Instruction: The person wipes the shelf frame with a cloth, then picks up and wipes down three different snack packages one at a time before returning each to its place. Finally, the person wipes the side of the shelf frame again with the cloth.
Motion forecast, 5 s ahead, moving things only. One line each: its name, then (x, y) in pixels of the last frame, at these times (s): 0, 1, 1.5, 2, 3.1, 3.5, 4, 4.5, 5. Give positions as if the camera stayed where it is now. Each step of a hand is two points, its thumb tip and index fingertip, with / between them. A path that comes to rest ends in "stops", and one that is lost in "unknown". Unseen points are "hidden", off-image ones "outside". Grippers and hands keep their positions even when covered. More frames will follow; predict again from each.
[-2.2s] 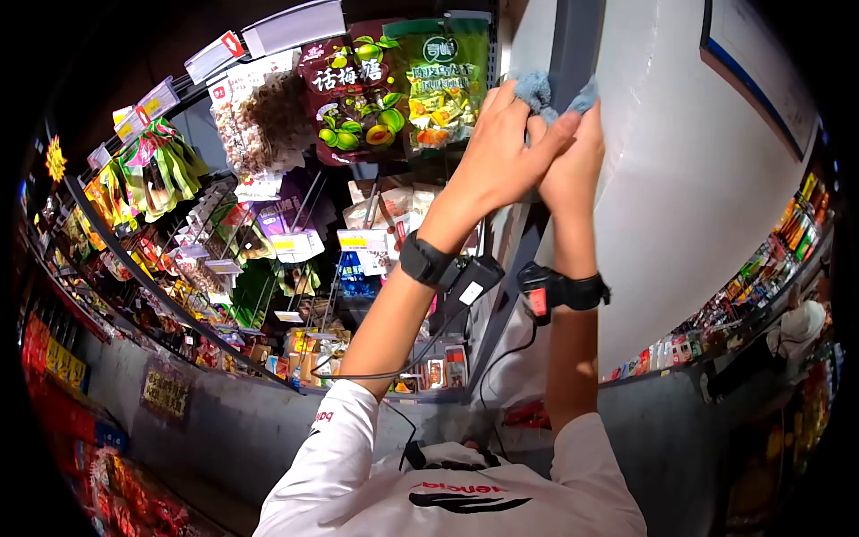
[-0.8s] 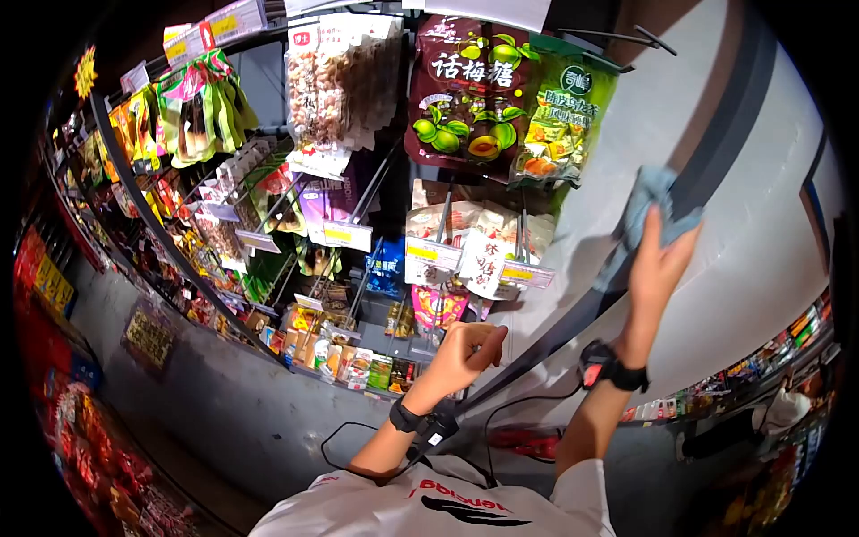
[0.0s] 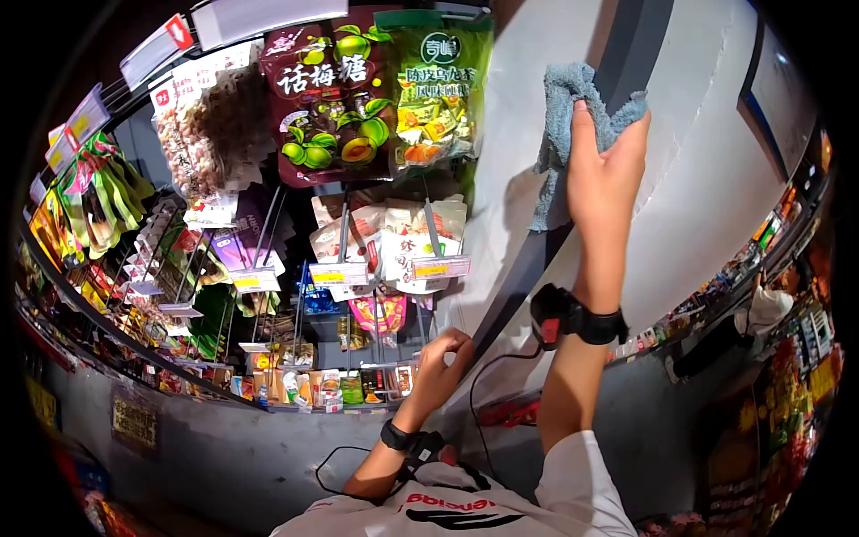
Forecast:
light blue cleaning cloth: (574, 118) (504, 274) (542, 198) (485, 300) (476, 317) (485, 334) (481, 325) (486, 348) (493, 384)
left hand: (469, 340)/(468, 344) (582, 406)/(608, 392) (490, 416)/(485, 401) (456, 359)/(456, 329) (471, 331)/(467, 323) (471, 331)/(476, 316) (475, 327)/(475, 320) (479, 370)/(479, 354) (495, 401)/(500, 373)
right hand: (579, 104)/(606, 101) (494, 281)/(524, 268) (537, 194)/(568, 187) (487, 300)/(513, 289) (480, 328)/(508, 308) (476, 335)/(494, 323) (482, 326)/(489, 314) (487, 364)/(500, 340) (512, 383)/(500, 368)

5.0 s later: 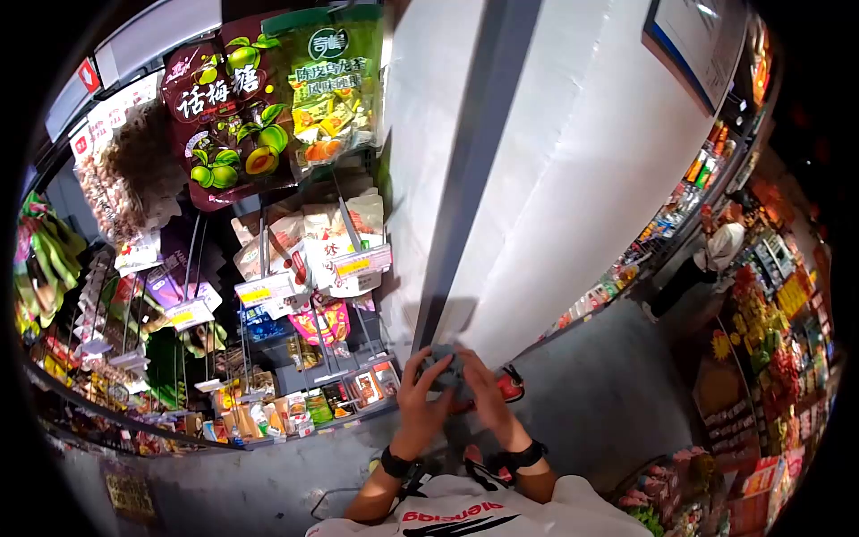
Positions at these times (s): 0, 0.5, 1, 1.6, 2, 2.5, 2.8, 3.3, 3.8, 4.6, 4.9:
light blue cleaning cloth: (444, 369) (576, 247) (530, 289) (634, 214) (614, 291) (654, 271) (636, 233) (608, 237) (618, 239) (635, 243) (639, 236)
left hand: (451, 386)/(448, 356) (562, 262)/(594, 244) (535, 297)/(546, 290) (632, 218)/(632, 201) (616, 295)/(618, 288) (655, 284)/(643, 267) (644, 255)/(641, 242) (632, 257)/(632, 251) (631, 260)/(630, 253) (641, 255)/(639, 243) (622, 252)/(622, 242)
right hand: (463, 364)/(448, 352) (567, 347)/(563, 342) (608, 354)/(603, 358) (622, 306)/(618, 312) (620, 304)/(614, 311) (654, 257)/(647, 260) (640, 234)/(636, 225) (611, 236)/(605, 232) (576, 225)/(573, 220) (638, 241)/(634, 239) (640, 234)/(631, 228)

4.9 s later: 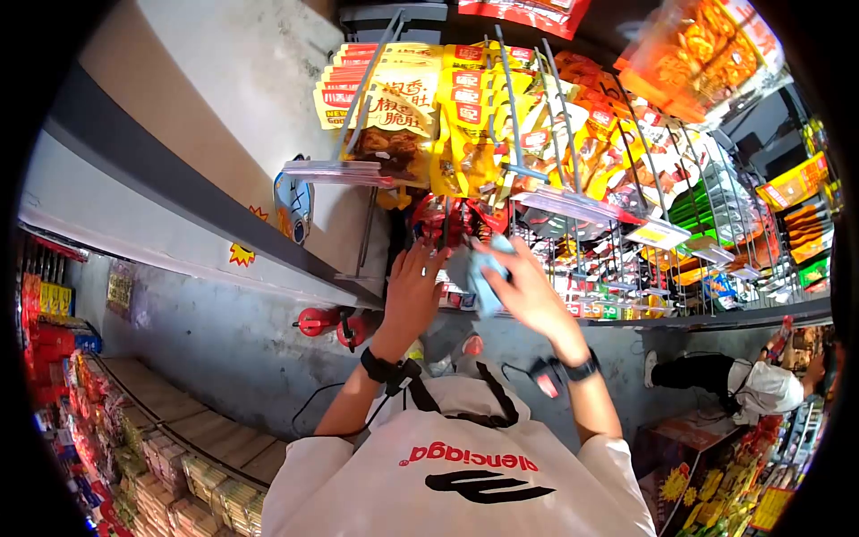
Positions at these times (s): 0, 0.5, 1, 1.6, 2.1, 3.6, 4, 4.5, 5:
light blue cleaning cloth: (489, 273) (430, 225) (437, 222) (445, 218) (436, 231) (563, 235) (566, 240) (569, 247) (718, 314)
left hand: (440, 278)/(445, 257) (434, 271)/(447, 254) (429, 272)/(442, 252) (429, 272)/(442, 254) (430, 273)/(442, 253) (577, 295)/(589, 275) (578, 294)/(591, 270) (591, 322)/(598, 313) (593, 217)/(609, 186)
right hand: (489, 270)/(480, 241) (441, 213)/(431, 201) (450, 181)/(446, 174) (448, 206)/(446, 195) (439, 227)/(433, 214) (569, 235)/(574, 219) (566, 206)/(569, 196) (569, 239)/(576, 237) (745, 310)/(746, 270)

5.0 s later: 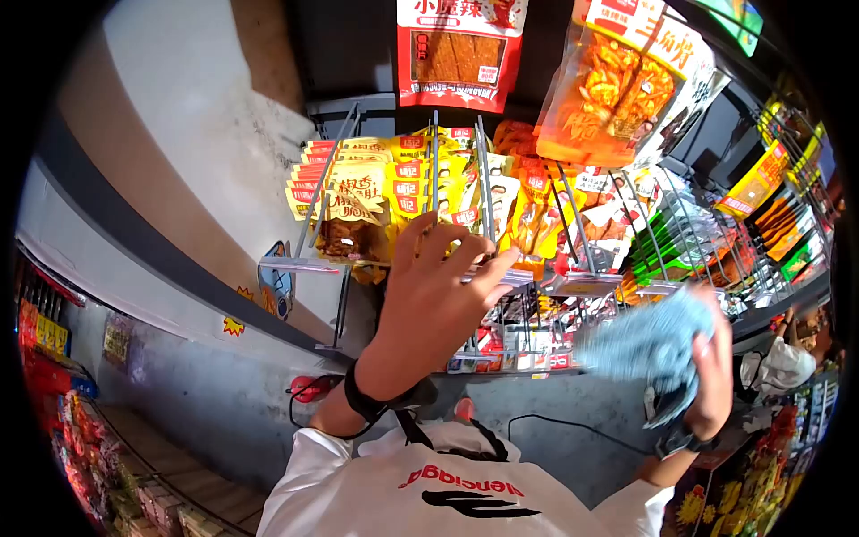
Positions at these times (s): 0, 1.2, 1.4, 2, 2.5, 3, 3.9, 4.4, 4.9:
light blue cleaning cloth: (651, 346) hidden hidden (459, 158) (426, 143) (421, 119) (306, 231) (377, 121) (311, 159)
left hand: (499, 284)/(505, 257) (478, 289)/(483, 277) (479, 288)/(478, 282) (469, 296)/(482, 273) (424, 287)/(431, 256) (331, 306)/(325, 273) (292, 280)/(286, 262) stops
right hand: (679, 337)/(679, 297) (475, 102)/(477, 99) (474, 102)/(477, 97) (475, 145)/(487, 99) (425, 131)/(435, 104) (426, 105)/(430, 83) (302, 213)/(316, 175) (359, 92)/(362, 84) (318, 169)/(326, 141)

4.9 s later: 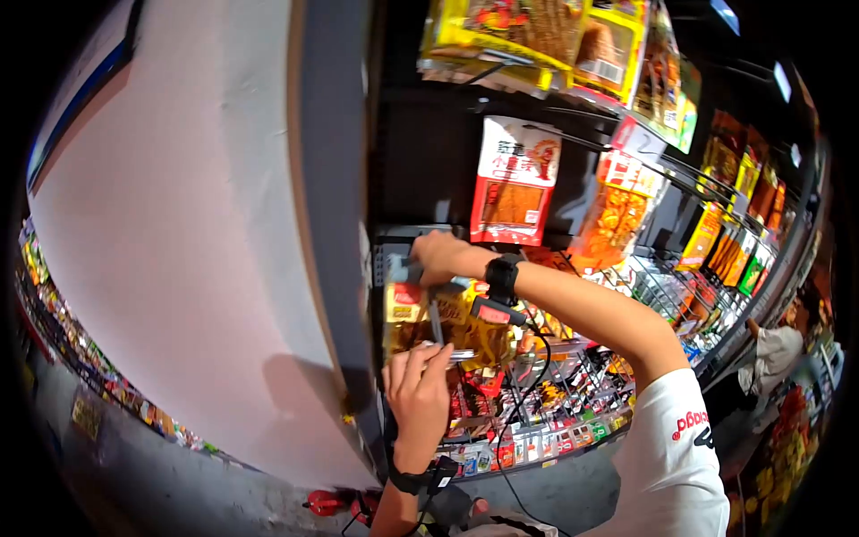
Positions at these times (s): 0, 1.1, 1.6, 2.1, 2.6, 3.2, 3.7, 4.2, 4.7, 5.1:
light blue cleaning cloth: (413, 273) (693, 358) (657, 311) (597, 274) (657, 296) (687, 312) (637, 283) (615, 267) (679, 310) (715, 273)
left hand: (444, 360)/(447, 346) (578, 395)/(569, 399) (661, 338)/(670, 319) (659, 334)/(669, 319) (663, 334)/(673, 317) (687, 330)/(693, 320) stops
right hand: (425, 280)/(423, 259) (698, 363)/(701, 352) (671, 306)/(663, 295) (608, 262)/(605, 250) (672, 288)/(664, 274) (688, 309)/(681, 300) (647, 276)/(645, 269) (625, 253)/(624, 242) (682, 312)/(676, 305) (722, 277)/(720, 263)

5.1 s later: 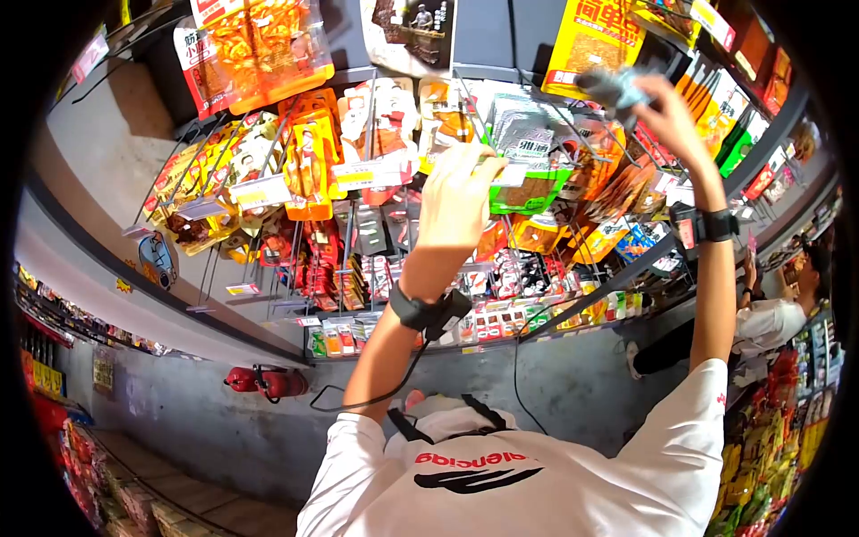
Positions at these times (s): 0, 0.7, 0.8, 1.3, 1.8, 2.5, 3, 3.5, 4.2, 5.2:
light blue cleaning cloth: (617, 91) (547, 135) (545, 129) (528, 97) (509, 72) (665, 254) (617, 278) (608, 285) (598, 280) (567, 281)
white snack package with black print: (409, 21) (409, 21) (409, 21) (409, 21) (409, 21) (409, 21) (411, 17) (411, 4) outside (369, 254)
left hand: (486, 178)/(502, 158) (616, 208)/(614, 171) (616, 207)/(611, 164) (598, 209)/(593, 154) (614, 198)/(614, 157) (377, 16)/(338, 11) outside/(340, 12) (377, 13)/(359, 18) outside (326, 344)/(329, 288)
right hand: (633, 100)/(629, 75) (562, 114)/(561, 104) (559, 109)/(560, 97) (525, 78)/(528, 69) (523, 53)/(510, 44) (693, 244)/(662, 239) (626, 265)/(610, 257) (612, 274)/(598, 263) (602, 265)/(587, 257) (573, 300)/(570, 278)

